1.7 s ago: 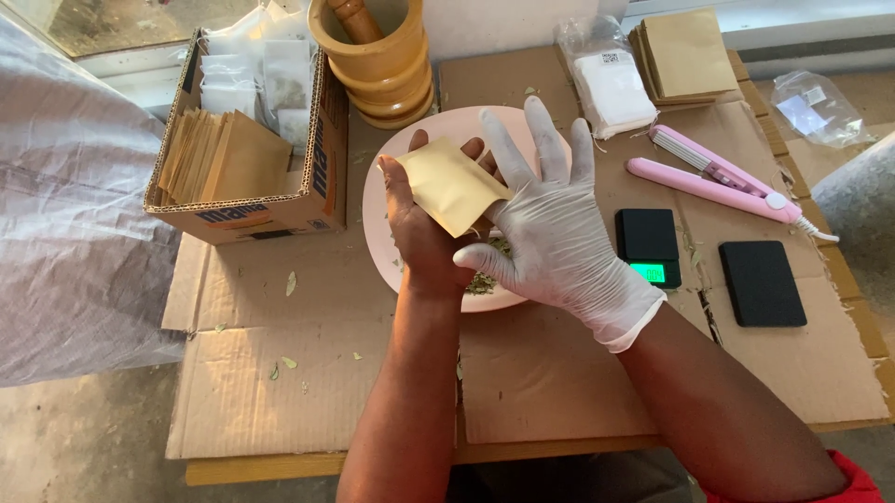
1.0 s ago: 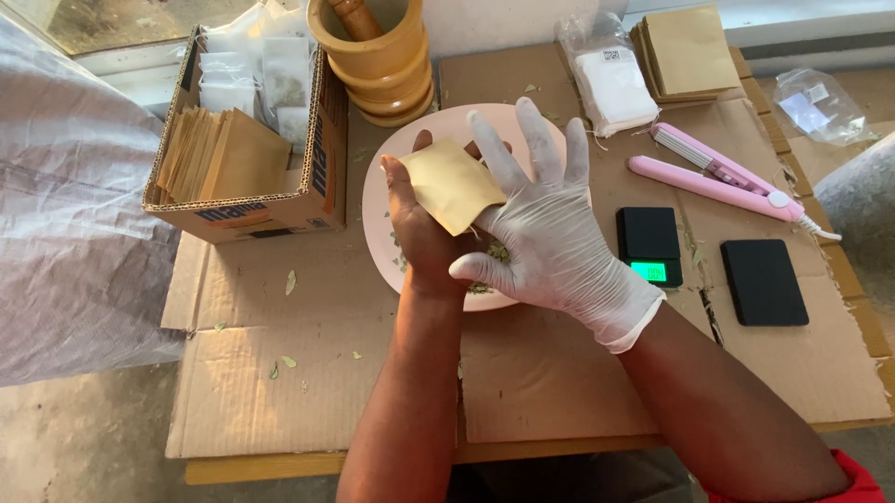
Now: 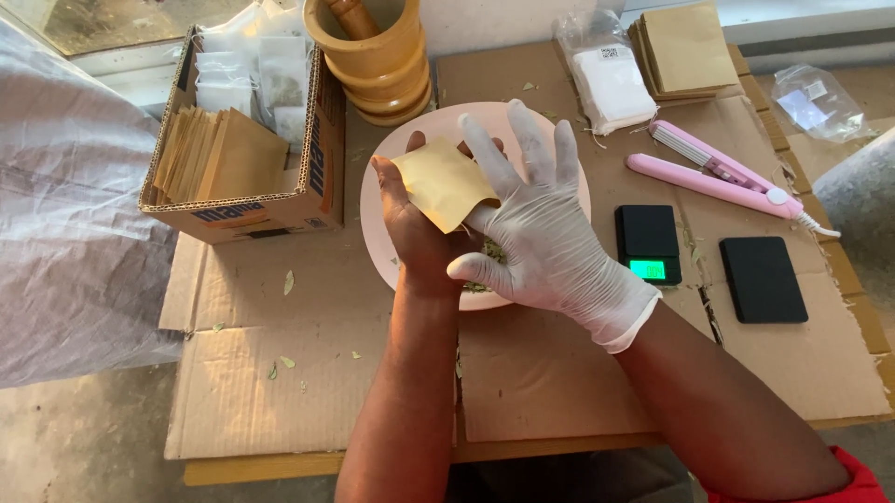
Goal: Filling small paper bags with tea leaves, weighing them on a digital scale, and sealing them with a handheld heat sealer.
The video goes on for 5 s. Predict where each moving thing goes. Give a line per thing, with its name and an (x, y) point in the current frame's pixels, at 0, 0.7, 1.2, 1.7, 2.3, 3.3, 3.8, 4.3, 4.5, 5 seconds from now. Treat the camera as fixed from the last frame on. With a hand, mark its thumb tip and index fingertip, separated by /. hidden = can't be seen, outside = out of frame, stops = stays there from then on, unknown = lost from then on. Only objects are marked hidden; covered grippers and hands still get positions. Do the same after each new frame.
small brown paper bag: (443, 182) (439, 181) (438, 180) (440, 180) (448, 184) (430, 180) (447, 177) (445, 184) (430, 171) (459, 224)
left hand: (375, 159)/(423, 139) (363, 164)/(410, 141) (362, 162)/(418, 139) (359, 159)/(419, 150) (371, 163)/(424, 144) (354, 161)/(404, 144) (407, 151)/(423, 125) (410, 194)/(379, 151) (398, 195)/(359, 157) (413, 206)/(402, 174)
right hand: (449, 275)/(442, 204) (451, 221)/(461, 211) (473, 197)/(477, 197) (510, 209)/(473, 203) (452, 269)/(448, 181) (488, 237)/(471, 211) (491, 181)/(479, 185) (519, 162)/(499, 151) (510, 161)/(516, 106) (500, 201)/(487, 131)

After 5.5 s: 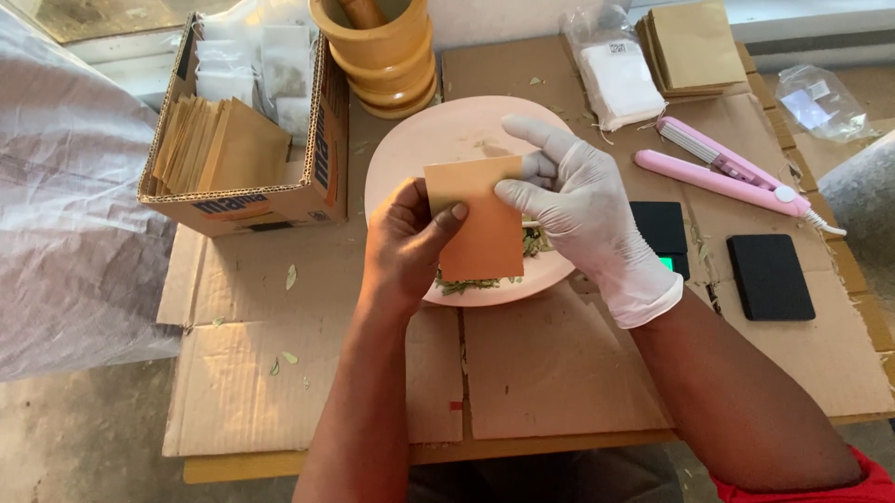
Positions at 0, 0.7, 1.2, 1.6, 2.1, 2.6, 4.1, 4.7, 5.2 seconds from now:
small brown paper bag: (475, 218) (471, 214) (470, 210) (471, 209) (484, 211) (501, 211) (455, 205) (461, 207) (462, 207)
pink handheld heat sealer: (723, 170) (723, 170) (723, 170) (723, 170) (723, 170) (726, 169) (501, 170) (507, 180) (506, 180)
left hand: (461, 206)/(461, 189) (446, 183)/(454, 184) (467, 197)/(467, 193) (465, 197)/(465, 189) (482, 198)/(480, 195) (502, 191)/(497, 194) (445, 199)/(443, 208) (450, 198)/(447, 211) (454, 198)/(457, 195)
right hand: (499, 188)/(507, 124) (486, 181)/(494, 165) (486, 180)/(492, 169) (495, 172)/(498, 161) (653, 148)/(656, 117) (688, 192)/(715, 162) (501, 199)/(487, 142) (504, 207)/(498, 154) (505, 207)/(498, 157)

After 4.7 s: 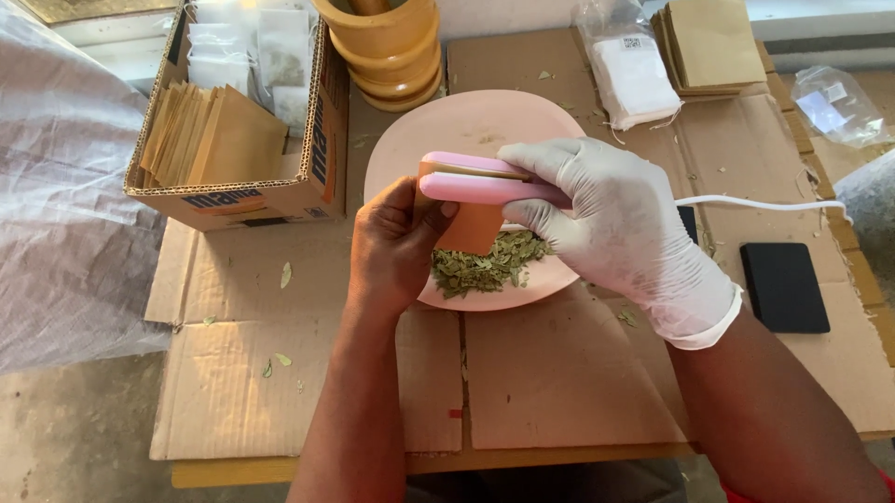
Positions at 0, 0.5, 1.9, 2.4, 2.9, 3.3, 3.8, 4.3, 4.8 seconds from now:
pink handheld heat sealer: (515, 182) (514, 182) (517, 182) (518, 182) (517, 188) (514, 194) (517, 194) (527, 183) (534, 176)
left hand: (453, 199)/(449, 212) (457, 198)/(460, 195) (456, 204)/(461, 197) (453, 203)/(452, 176) (450, 204)/(442, 166) (450, 203)/(444, 174) (452, 203)/(446, 172) (466, 216)/(463, 189) (462, 214)/(461, 203)

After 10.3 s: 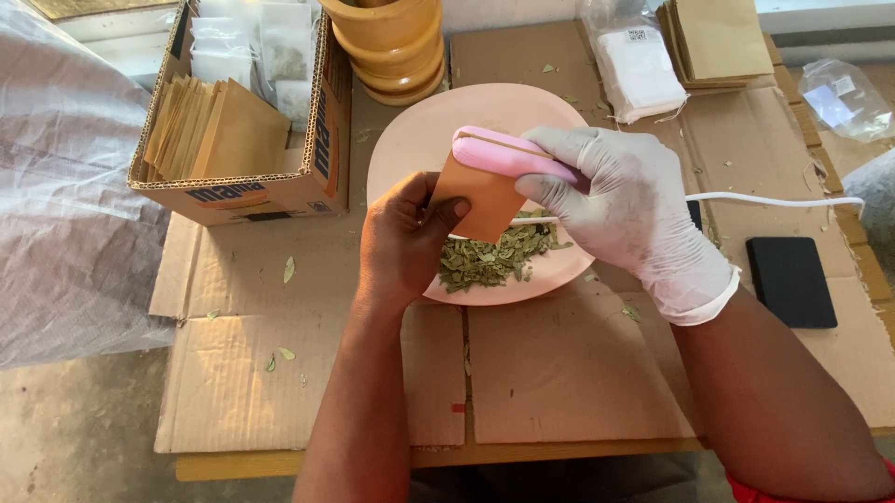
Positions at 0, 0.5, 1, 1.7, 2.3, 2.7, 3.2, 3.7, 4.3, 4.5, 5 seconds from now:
small brown paper bag: (478, 187) (479, 188) (479, 188) (478, 189) (486, 180) (484, 181) (484, 180) (508, 183) (507, 206) (515, 205) (523, 172)
pink handheld heat sealer: (540, 162) (541, 163) (540, 162) (539, 162) (668, 101) (711, 155) (724, 164) (734, 168) stops
left hand: (461, 202)/(460, 201) (462, 204)/(460, 201) (461, 204)/(463, 198) (460, 203)/(463, 198) (459, 201)/(458, 194) (456, 203)/(459, 192) (457, 199)/(457, 191) (480, 196)/(476, 188) (493, 168)/(478, 134) (518, 172)/(514, 138) (497, 140)/(525, 100)
right hand: (518, 180)/(523, 147) (518, 180)/(524, 154) (520, 182)/(529, 137) (518, 178)/(525, 165) (631, 117)/(651, 87) (678, 173)/(706, 166) (685, 176)/(717, 171) (536, 194)/(532, 179) (518, 200)/(515, 180) (531, 200)/(525, 179) (558, 182)/(544, 159)

